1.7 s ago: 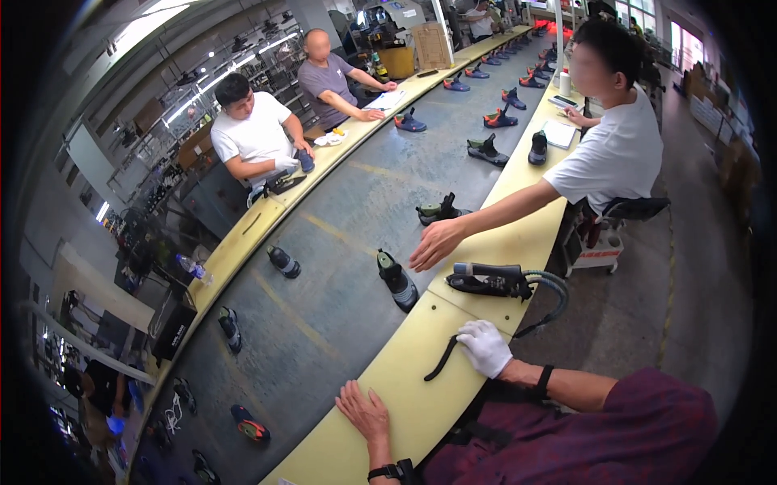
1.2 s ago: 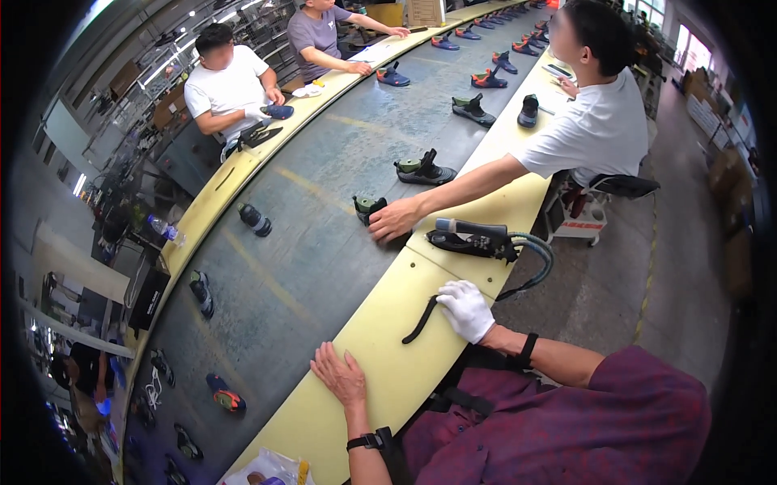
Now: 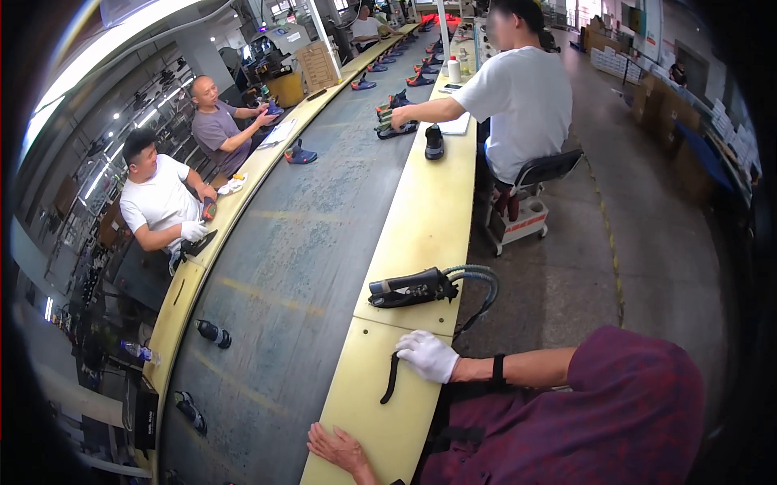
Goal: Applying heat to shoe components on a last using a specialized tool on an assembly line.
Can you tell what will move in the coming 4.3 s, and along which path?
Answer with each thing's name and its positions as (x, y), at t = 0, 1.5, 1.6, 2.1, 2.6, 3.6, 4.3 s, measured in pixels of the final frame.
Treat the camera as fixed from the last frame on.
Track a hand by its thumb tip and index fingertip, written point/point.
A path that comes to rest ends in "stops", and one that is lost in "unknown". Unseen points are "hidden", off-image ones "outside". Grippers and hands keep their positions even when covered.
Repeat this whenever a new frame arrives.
left hand: (335, 428)/(317, 426) (334, 429)/(315, 425) (338, 429)/(316, 425) (392, 434)/(376, 414) (397, 437)/(384, 415) (384, 430)/(369, 410) (382, 428)/(368, 408)
right hand: (409, 360)/(402, 355) (406, 361)/(400, 355) (410, 362)/(399, 355) (414, 376)/(399, 366) (419, 379)/(404, 369) (402, 371)/(393, 364) (401, 370)/(394, 364)

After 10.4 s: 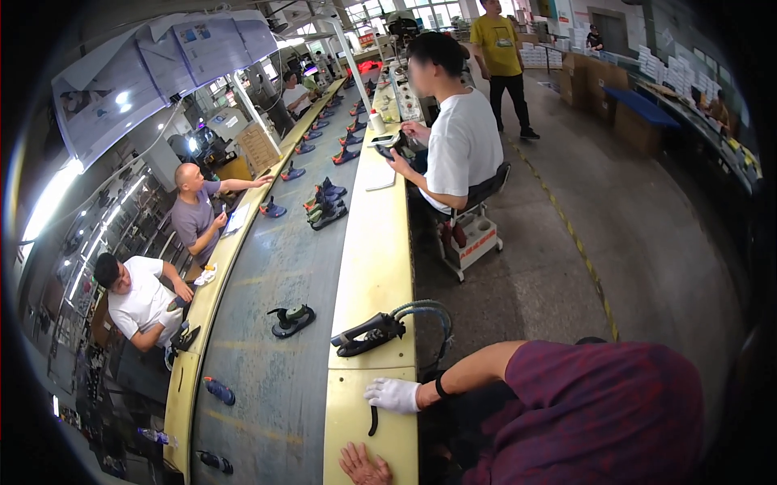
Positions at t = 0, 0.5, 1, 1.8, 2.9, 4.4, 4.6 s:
black and green strap shoe: (293, 321) (293, 321) (293, 321) (293, 321) (293, 321) (237, 461) outside

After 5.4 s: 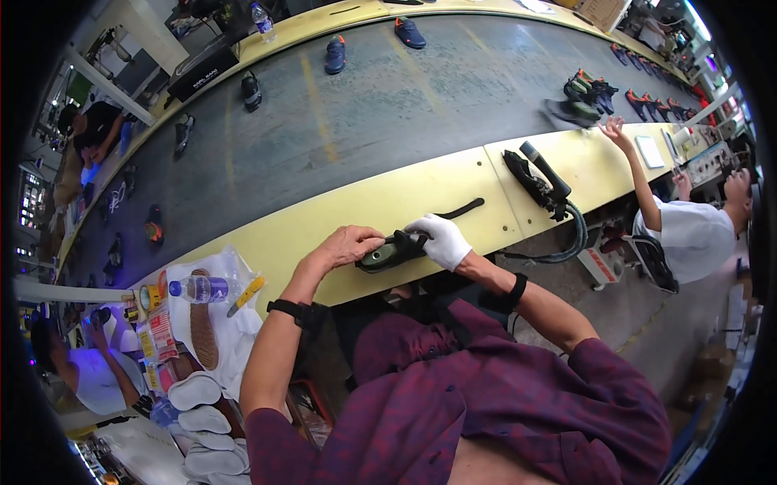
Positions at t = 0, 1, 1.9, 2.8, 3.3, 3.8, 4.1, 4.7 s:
black and green strap shoe: (392, 251) (390, 246) (392, 249) (396, 248) (407, 235) (411, 241) (410, 242) (398, 247)
left hand: (382, 241)/(382, 237) (377, 222)/(376, 221) (382, 279)/(391, 265) (391, 258)/(387, 237) (391, 252)/(386, 232) (392, 258)/(389, 237) stops
right hand: (422, 236)/(409, 229) (407, 243)/(395, 239) (405, 253)/(403, 237) (403, 254)/(405, 239) (412, 271)/(404, 252) (415, 278)/(403, 267) (409, 276)/(399, 267) (403, 247)/(401, 243)

